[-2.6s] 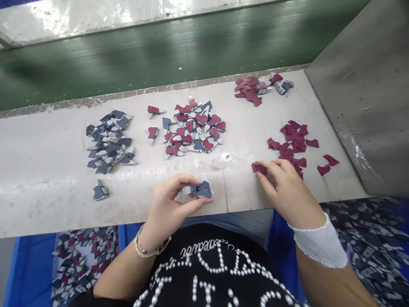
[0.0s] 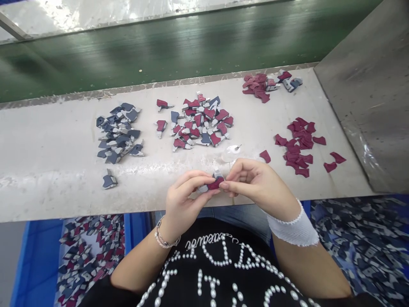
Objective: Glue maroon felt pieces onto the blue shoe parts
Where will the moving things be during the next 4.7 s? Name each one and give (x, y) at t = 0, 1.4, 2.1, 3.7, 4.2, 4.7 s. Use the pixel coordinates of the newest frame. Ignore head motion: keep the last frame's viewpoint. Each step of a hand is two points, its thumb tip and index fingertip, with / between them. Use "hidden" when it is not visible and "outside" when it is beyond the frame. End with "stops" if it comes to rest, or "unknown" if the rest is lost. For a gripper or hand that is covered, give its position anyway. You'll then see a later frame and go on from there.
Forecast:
clear plastic glue bottle: (234, 151) (234, 151) (234, 151) hidden hidden (265, 168)
blue and gray shoe part: (212, 182) (215, 200) (218, 202) hidden hidden hidden
maroon felt piece: (216, 183) hidden (220, 207) hidden hidden hidden
blue and gray shoe part: hidden hidden hidden hidden (176, 150) (194, 173)
left hand: (217, 191)/(216, 180) (229, 205)/(213, 206) (228, 209)/(221, 208) (146, 137)/(146, 135) (180, 156)/(178, 148) (193, 178)/(192, 169)
right hand: (220, 186)/(231, 184) (231, 199)/(210, 194) (231, 203)/(220, 206) unknown

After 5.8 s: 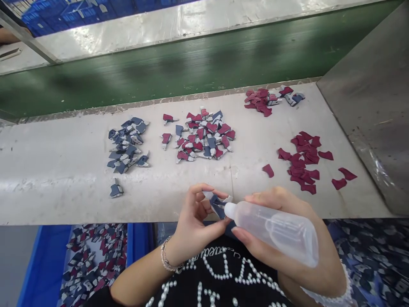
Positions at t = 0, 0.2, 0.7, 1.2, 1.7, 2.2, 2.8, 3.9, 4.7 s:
clear plastic glue bottle: (275, 230) (275, 234) (273, 244) (277, 250) (289, 265) (288, 256) (291, 257) (308, 227) (235, 165)
blue and gray shoe part: (218, 205) (220, 209) (219, 208) (222, 207) (220, 205) (224, 207) (220, 203) (212, 197) (201, 193)
left hand: (231, 221)/(213, 192) (234, 226)/(218, 198) (235, 229)/(218, 198) (234, 228)/(216, 196) (231, 221)/(216, 194) (234, 226)/(220, 195) (231, 219)/(215, 192) (224, 213)/(207, 189) (215, 203)/(200, 191)
right hand: (235, 221)/(247, 212) (233, 223)/(243, 212) (230, 230)/(246, 227) (230, 234)/(253, 237) (240, 243)/(262, 251) (234, 239)/(260, 241) (237, 238)/(260, 242) (253, 216)/(256, 193) (286, 153)/(285, 150)

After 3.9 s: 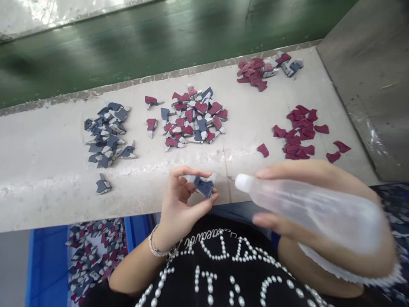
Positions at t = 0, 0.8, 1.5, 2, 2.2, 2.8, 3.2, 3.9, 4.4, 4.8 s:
clear plastic glue bottle: (313, 211) (227, 149) stops
blue and gray shoe part: (203, 185) (193, 182) (209, 184) (212, 183) (214, 186) (215, 196) (220, 194) (227, 207) stops
maroon felt piece: hidden (280, 130) (220, 188) (217, 188) (218, 191) (218, 201) (217, 202) (225, 217) stops
left hand: (217, 199)/(197, 178) (208, 190)/(192, 179) (213, 192)/(205, 183) (218, 194)/(214, 182) (218, 196)/(219, 187) (224, 207)/(221, 197) (222, 208)/(221, 198) (230, 224)/(227, 210) (232, 223)/(229, 210) (229, 224)/(224, 211)
right hand: (247, 202)/(251, 177) (280, 130)/(279, 127) (223, 189)/(229, 188) (221, 187)/(229, 191) (220, 190)/(227, 193) (223, 200)/(224, 194) (222, 199)/(224, 197) (238, 213)/(230, 216) (238, 208)/(231, 219) (236, 213)/(224, 215)

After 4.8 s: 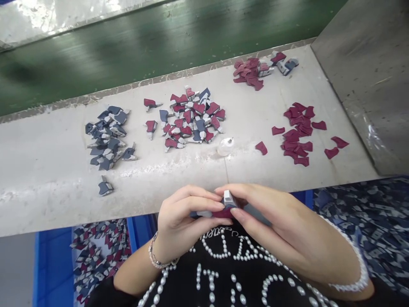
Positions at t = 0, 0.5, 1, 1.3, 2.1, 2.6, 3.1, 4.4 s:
clear plastic glue bottle: (226, 147) (226, 147) (226, 147) (226, 147) (226, 147) (234, 164) (303, 218) (250, 213)
blue and gray shoe part: (226, 204) (227, 203) (212, 206) (214, 210) hidden hidden hidden hidden
blue and gray shoe part: (128, 153) (128, 153) (128, 153) (128, 153) (144, 157) (155, 160) (192, 189) (201, 198)
left hand: (228, 220)/(223, 207) (226, 218)/(224, 208) (223, 212)/(214, 210) (228, 214)/(216, 212) (139, 138)/(143, 130) (159, 159)/(161, 143) (194, 171)/(192, 171) (223, 210)/(208, 193)
right hand: (234, 209)/(223, 211) (235, 207)/(229, 217) (237, 213)/(205, 198) (241, 210)/(203, 199) (230, 159)/(228, 141) (236, 160)/(228, 148) (291, 246)/(259, 205) (214, 213)/(225, 207)

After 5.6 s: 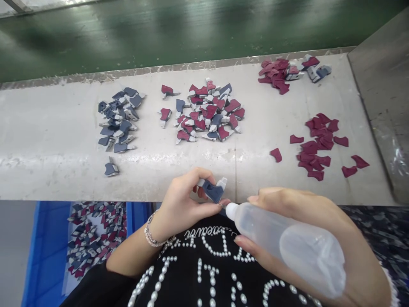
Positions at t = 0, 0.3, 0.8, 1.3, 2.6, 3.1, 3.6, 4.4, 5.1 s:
clear plastic glue bottle: (288, 245) (288, 243) (287, 231) (287, 229) (307, 242) (316, 222) (325, 204) (240, 154) (240, 154)
blue and gray shoe part: (214, 190) (217, 192) (219, 192) (220, 195) (218, 194) (219, 196) (212, 186) (210, 181) (218, 181)
maroon felt piece: (275, 154) (275, 154) (275, 154) (275, 154) (275, 154) (275, 154) (275, 154) (278, 152) (228, 192)
left hand: (228, 205)/(213, 186) (223, 205)/(217, 189) (222, 204)/(221, 190) (226, 213)/(221, 191) (229, 205)/(218, 189) (231, 209)/(218, 191) (228, 208)/(213, 183) (218, 188)/(208, 179) (227, 186)/(214, 180)
right hand: (234, 232)/(262, 233) (233, 234)/(269, 233) (236, 222)/(259, 215) (233, 223)/(254, 214) (247, 229)/(280, 228) unknown

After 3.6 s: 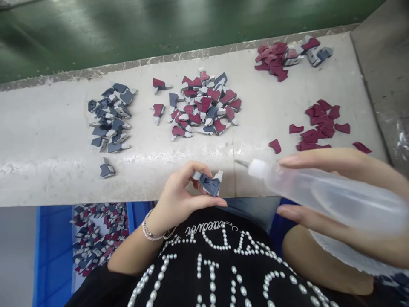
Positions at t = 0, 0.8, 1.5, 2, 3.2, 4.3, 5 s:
clear plastic glue bottle: (329, 198) (237, 148) stops
blue and gray shoe part: (210, 182) (208, 176) (216, 177) (215, 178) (226, 195) (219, 199) (222, 198)
maroon felt piece: (275, 146) (277, 143) (228, 188) (224, 178) (229, 204) hidden hidden
left hand: (226, 204)/(211, 180) (216, 184)/(206, 175) (225, 181)/(212, 176) (223, 187)/(219, 175) (229, 213)/(228, 197) (231, 212)/(224, 205) (231, 206)/(226, 201)
right hand: (277, 200)/(280, 165) (280, 143)/(275, 137) (231, 187)/(230, 187) (228, 177)/(234, 176) (239, 195)/(233, 206) (247, 204)/(216, 191) (237, 206)/(212, 189)

